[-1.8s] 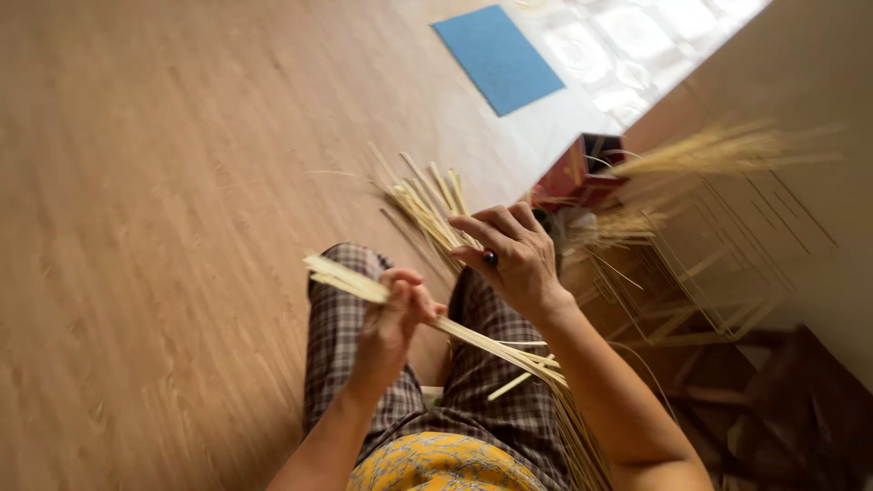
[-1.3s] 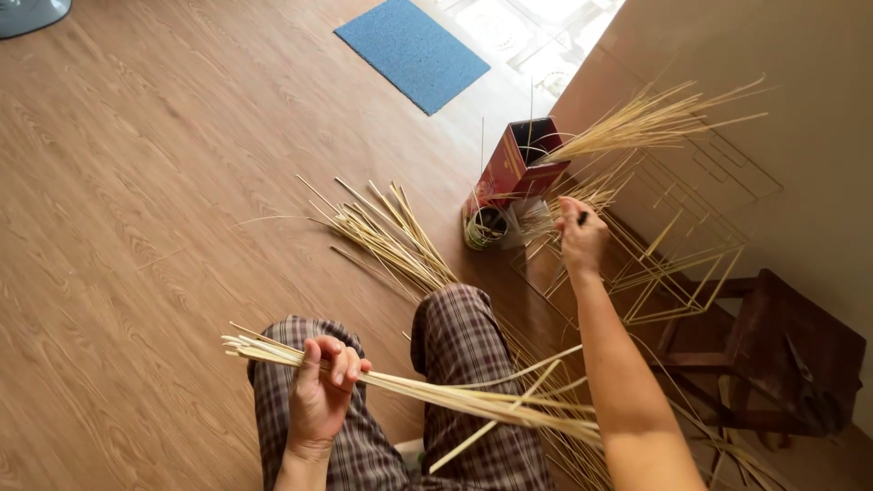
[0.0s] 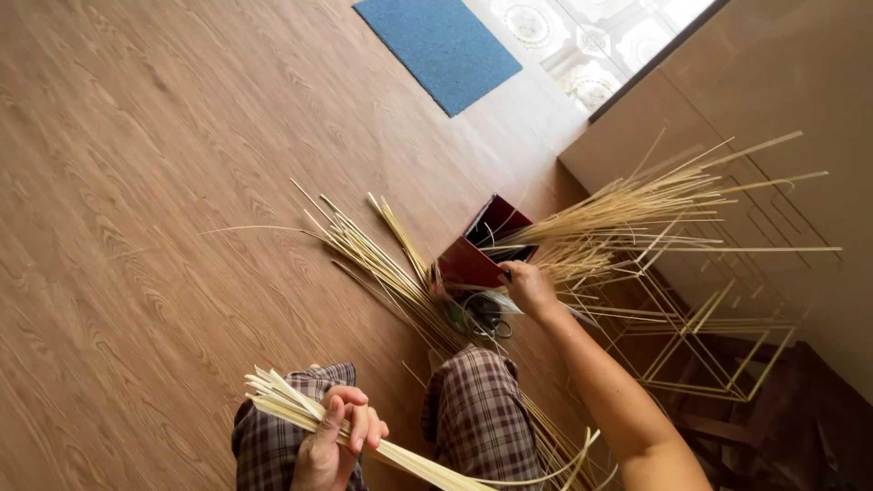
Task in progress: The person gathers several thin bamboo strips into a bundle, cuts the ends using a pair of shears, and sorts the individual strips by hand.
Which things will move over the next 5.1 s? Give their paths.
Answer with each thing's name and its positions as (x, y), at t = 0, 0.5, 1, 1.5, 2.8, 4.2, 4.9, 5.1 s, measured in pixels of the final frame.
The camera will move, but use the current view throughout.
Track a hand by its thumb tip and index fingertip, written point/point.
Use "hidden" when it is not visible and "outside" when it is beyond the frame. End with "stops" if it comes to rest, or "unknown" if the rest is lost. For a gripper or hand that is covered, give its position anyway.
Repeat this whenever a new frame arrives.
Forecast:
bundle of flat bamboo strips: (402, 458) (409, 462) (421, 488) outside outside outside outside outside
knife with dark handle: (506, 276) (542, 222) (512, 257) stops
tall red box holding thin strips: (484, 248) (479, 267) stops
left hand: (332, 397)/(363, 401) (340, 398)/(375, 398) (368, 430)/(374, 395) outside outside outside outside outside
right hand: (501, 275)/(501, 267) (499, 265)/(495, 247) (485, 308)/(471, 259) outside outside outside outside outside

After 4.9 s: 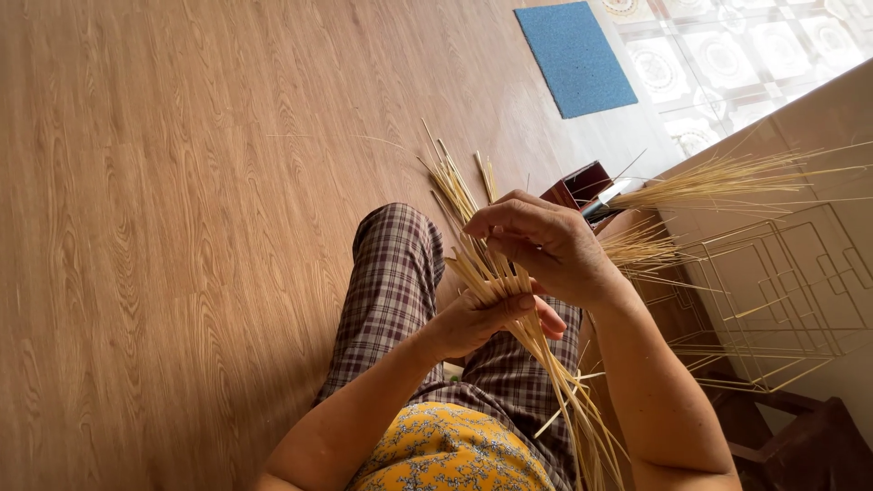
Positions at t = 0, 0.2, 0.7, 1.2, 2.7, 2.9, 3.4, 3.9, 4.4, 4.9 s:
bundle of flat bamboo strips: (539, 348) (541, 348) (543, 347) (543, 347) (514, 254) (520, 261) (512, 277) (534, 312) (547, 329) (552, 333)
left hand: (524, 298)/(548, 290) (526, 297)/(552, 284) (529, 296)/(549, 312) (527, 292)/(555, 306) (425, 100)/(448, 119) (464, 158)/(492, 173) (488, 229)/(512, 224) (502, 244)/(531, 219) (507, 249)/(539, 260) (502, 253)/(528, 284)
right hand: (491, 238)/(476, 225) (496, 236)/(481, 231) (483, 246)/(482, 238) (466, 245)/(437, 218) (518, 333)/(521, 317) (542, 296)/(542, 279) (506, 216)/(514, 208) (523, 238)/(522, 228) (491, 202)/(473, 159) (487, 212)/(468, 185)

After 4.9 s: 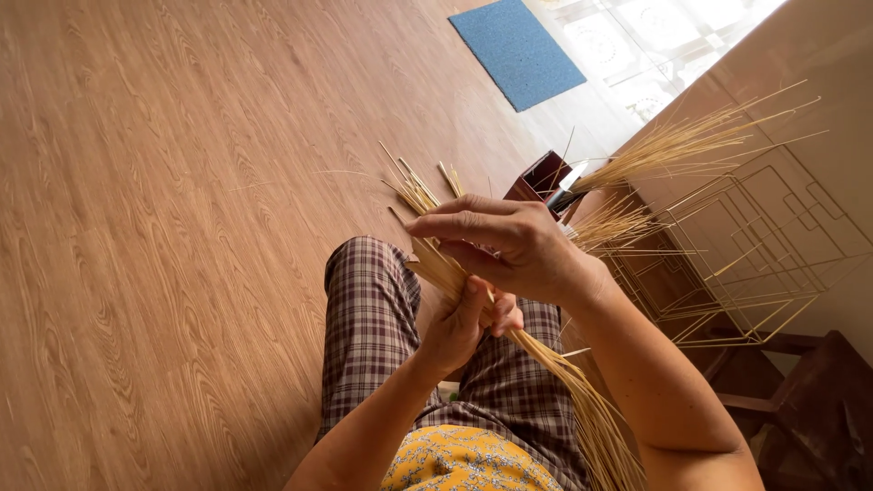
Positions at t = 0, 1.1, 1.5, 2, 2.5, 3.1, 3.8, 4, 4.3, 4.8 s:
bundle of flat bamboo strips: (535, 349) (470, 365) (366, 292) (496, 339) (510, 329) (500, 326) (511, 330) (511, 342) (509, 344) (515, 348)
single thin bamboo strip: hidden hidden (700, 173) (811, 150) outside hidden hidden hidden hidden hidden
left hand: (472, 278)/(504, 303) (373, 275)/(393, 307) (370, 272)/(389, 303) (403, 248)/(418, 281) (423, 258)/(447, 275) (455, 268)/(477, 276) (479, 286)/(494, 275) (479, 285)/(500, 284) (478, 284)/(502, 298) (483, 286)/(504, 284)
right hand: (443, 247)/(417, 227) (844, 142)/(839, 132) (777, 136)/(776, 137) unknown

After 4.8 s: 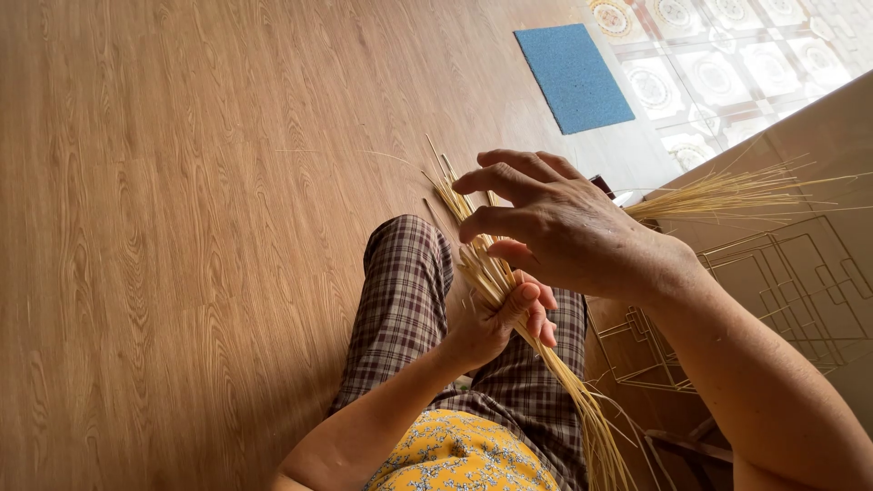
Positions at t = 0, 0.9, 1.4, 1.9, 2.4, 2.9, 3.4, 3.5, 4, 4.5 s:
bundle of flat bamboo strips: (546, 353) (551, 358) (549, 358) (549, 357) (552, 360) (551, 360) (553, 362) (553, 362) (555, 361) (511, 303)
left hand: (524, 288)/(542, 289) (542, 302)/(564, 315) (544, 303)/(569, 316) (541, 303)/(568, 316) (538, 302)/(565, 318) (540, 304)/(568, 318) (543, 307)/(570, 317) (543, 306)/(569, 317) (538, 302)/(567, 311) (504, 273)/(525, 269)
right hand: (487, 261)/(461, 238) (506, 272)/(484, 255) (501, 267)/(479, 253) (491, 268)/(449, 244) (494, 271)/(444, 245) (492, 270)/(472, 251) (499, 276)/(473, 255) (500, 275)/(475, 256) (507, 238)/(489, 206) (510, 315)/(501, 290)

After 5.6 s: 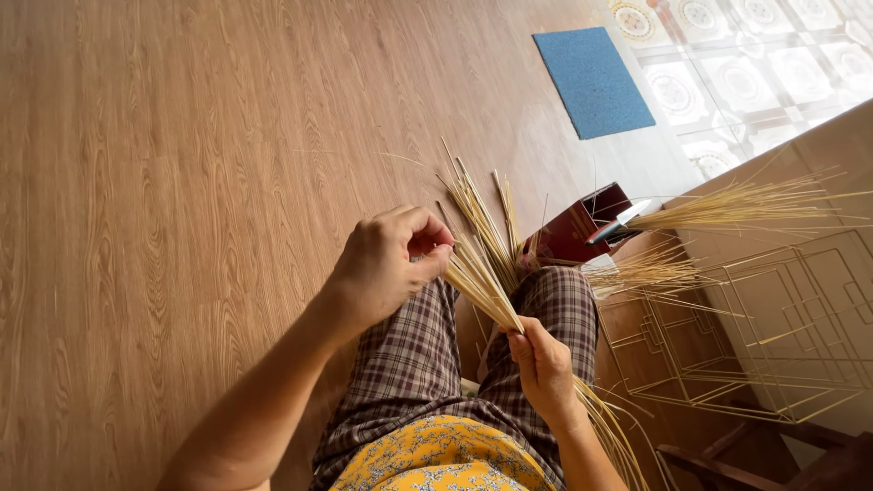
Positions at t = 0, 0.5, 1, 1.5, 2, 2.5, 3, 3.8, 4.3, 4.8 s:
bundle of flat bamboo strips: (509, 318) (505, 319) (505, 317) (505, 318) (508, 317) (506, 320) (504, 320) (497, 302) (456, 290) (502, 344)
left hand: (447, 242)/(442, 239) (446, 253)/(439, 252) (444, 245)/(430, 241) (452, 258)/(438, 251) (452, 253)/(445, 251) (446, 253)/(447, 239) (446, 271)/(445, 253) (451, 246)/(485, 265) (253, 124)/(282, 156) (330, 211)/(339, 190)
right hand: (512, 332)/(504, 323) (510, 334)/(502, 321) (509, 332)/(501, 316) (509, 330)/(502, 315) (509, 331)/(501, 314) (510, 334)/(502, 316) (507, 332)/(500, 316) (501, 316)/(493, 303) (471, 313)/(471, 292) (419, 317)/(416, 316)

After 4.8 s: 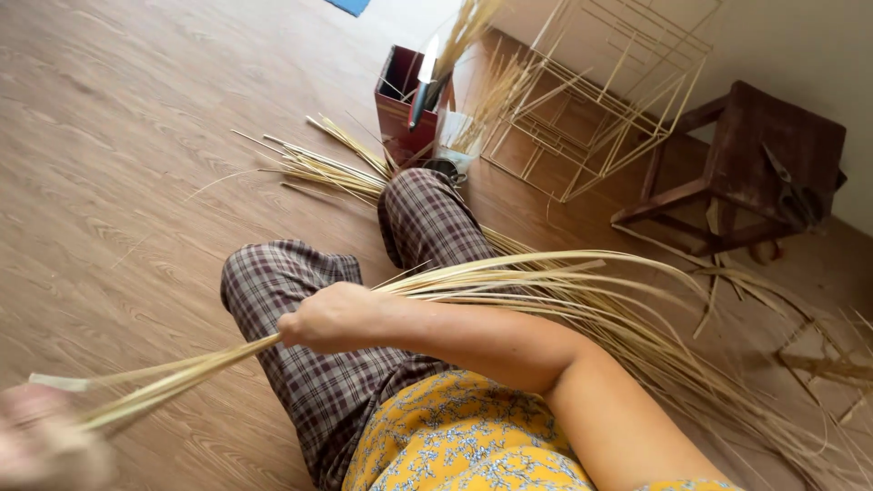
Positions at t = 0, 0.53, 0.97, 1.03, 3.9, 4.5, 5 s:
bundle of flat bamboo strips: (382, 293) (406, 290) (344, 276) (345, 270) (306, 259) (339, 275) (357, 276)
left hand: (46, 372)/(48, 337) (265, 389)/(256, 346) (203, 387)/(202, 384) (204, 390)/(201, 388) (279, 480)/(285, 486) (337, 485)/outside outside
right hand: (295, 336)/(299, 333) (311, 355)/(315, 349) (370, 408)/(350, 359) (368, 427)/(342, 360) (304, 129)/(275, 150) (311, 331)/(264, 333) (304, 317)/(317, 350)

